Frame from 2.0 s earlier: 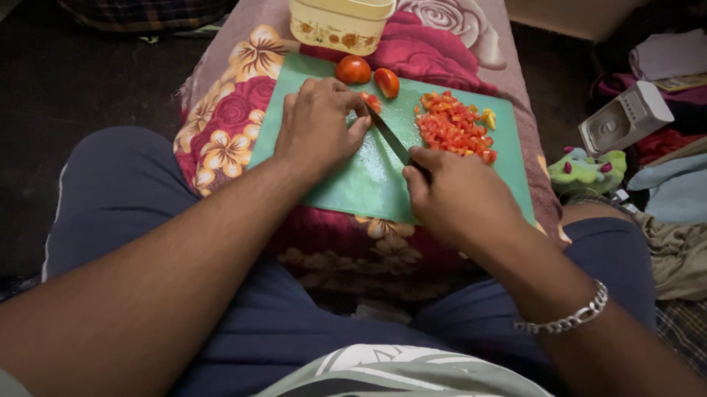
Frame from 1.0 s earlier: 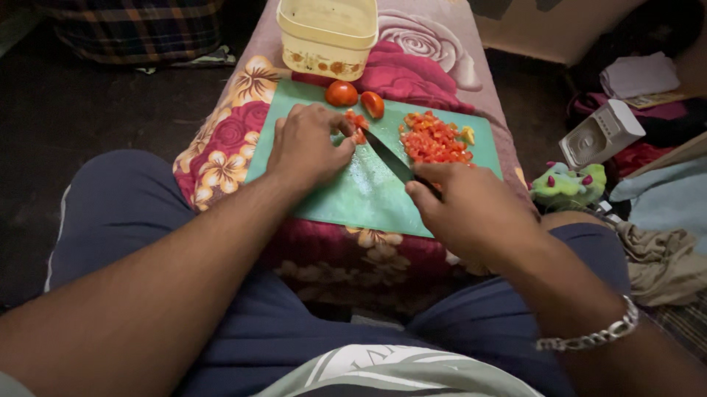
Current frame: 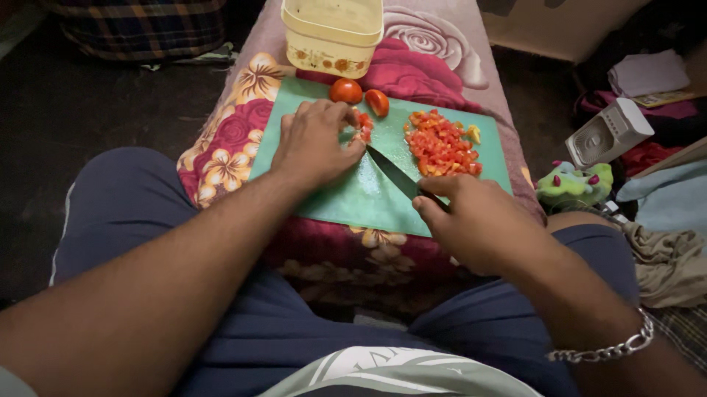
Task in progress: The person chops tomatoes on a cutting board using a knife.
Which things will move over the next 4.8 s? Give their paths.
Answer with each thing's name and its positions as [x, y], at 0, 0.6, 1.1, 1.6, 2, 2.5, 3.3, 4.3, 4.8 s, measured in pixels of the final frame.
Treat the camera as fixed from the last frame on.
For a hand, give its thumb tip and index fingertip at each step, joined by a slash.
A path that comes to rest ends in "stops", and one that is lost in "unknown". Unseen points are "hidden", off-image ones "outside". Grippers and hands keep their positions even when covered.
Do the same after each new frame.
black kitchen knife: [401, 179] [410, 167] [402, 167] [394, 157] [401, 170] [393, 160] [404, 147] [406, 150] [408, 158]
left hand: [359, 143]/[350, 123] [362, 153]/[356, 130] [362, 153]/[363, 135] [365, 156]/[364, 136] [365, 151]/[363, 130] [366, 155]/[362, 142] [370, 145]/[357, 113] [360, 144]/[360, 132] [361, 146]/[361, 125]
right hand: [414, 203]/[424, 192] [422, 188]/[427, 181] [414, 190]/[416, 189] [405, 179]/[405, 177] [418, 200]/[419, 198] [404, 185]/[406, 173] [414, 174]/[422, 154] [419, 179]/[430, 165] [421, 186]/[430, 166]

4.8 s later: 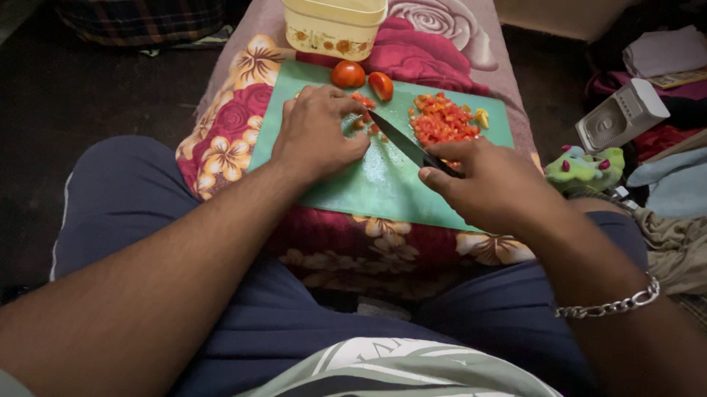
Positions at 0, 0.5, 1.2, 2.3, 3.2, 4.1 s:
black kitchen knife: [410, 148] [402, 148] [397, 156] [394, 159] [407, 172] [407, 143]
left hand: [361, 136]/[361, 113] [364, 136]/[360, 120] [363, 132]/[359, 112] [354, 130]/[351, 122] [353, 126]/[346, 113] [357, 125]/[341, 81]
right hand: [423, 177]/[433, 156] [414, 176]/[415, 163] [405, 186]/[412, 162] [406, 187]/[412, 166] [418, 197]/[422, 172] [416, 169]/[424, 150]

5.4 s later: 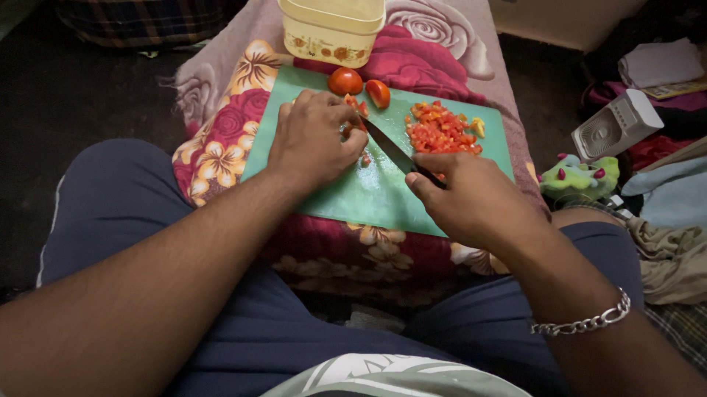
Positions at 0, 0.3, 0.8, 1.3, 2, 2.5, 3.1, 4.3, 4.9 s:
black kitchen knife: [395, 154] [394, 155] [386, 151] [387, 153] [382, 148] [385, 150] [390, 155] [415, 169] [409, 153]
left hand: [359, 135]/[354, 125] [360, 134]/[353, 127] [359, 135]/[353, 129] [363, 138]/[352, 134] [367, 145]/[353, 140] [368, 144]/[354, 139] [370, 150]/[354, 138] [398, 148]/[363, 129] [396, 153]/[358, 108]
right hand: [410, 180]/[412, 174] [408, 184]/[415, 182] [398, 180]/[401, 164] [401, 187]/[405, 168] [393, 177]/[397, 158] [394, 179]/[399, 162] [404, 190]/[408, 181] [435, 207]/[431, 178] [429, 184]/[432, 167]

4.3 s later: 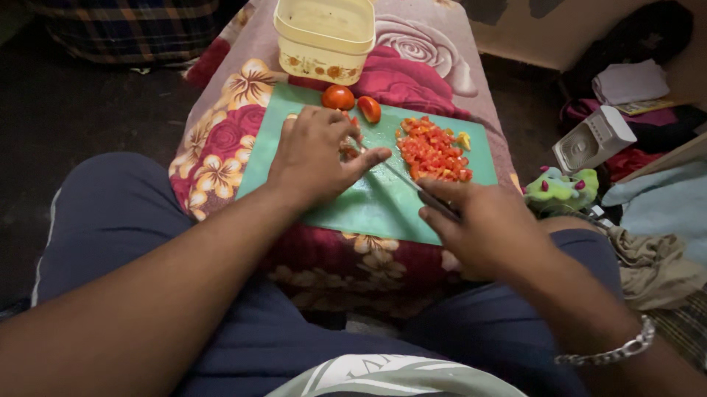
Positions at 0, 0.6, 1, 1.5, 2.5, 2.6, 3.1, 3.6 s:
black kitchen knife: [403, 178] [396, 163] [411, 153] [402, 166] [385, 164] [389, 166] [392, 186] [399, 169]
tomato piece being diced: [351, 125] [342, 122] [352, 129] [349, 134] [350, 141] [350, 146] stops
left hand: [387, 158]/[352, 140] [385, 163]/[347, 121] [387, 169]/[352, 129] [387, 175]/[354, 124] [381, 165]/[353, 135] [378, 159]/[349, 123] [345, 282]/[344, 176] [352, 258]/[347, 163]
right hand: [422, 213]/[418, 186] [417, 192]/[419, 176] [428, 178]/[430, 165] [419, 189]/[423, 181] [398, 196]/[404, 177] [404, 199]/[409, 176] [384, 274]/[416, 183] [390, 251]/[419, 164]

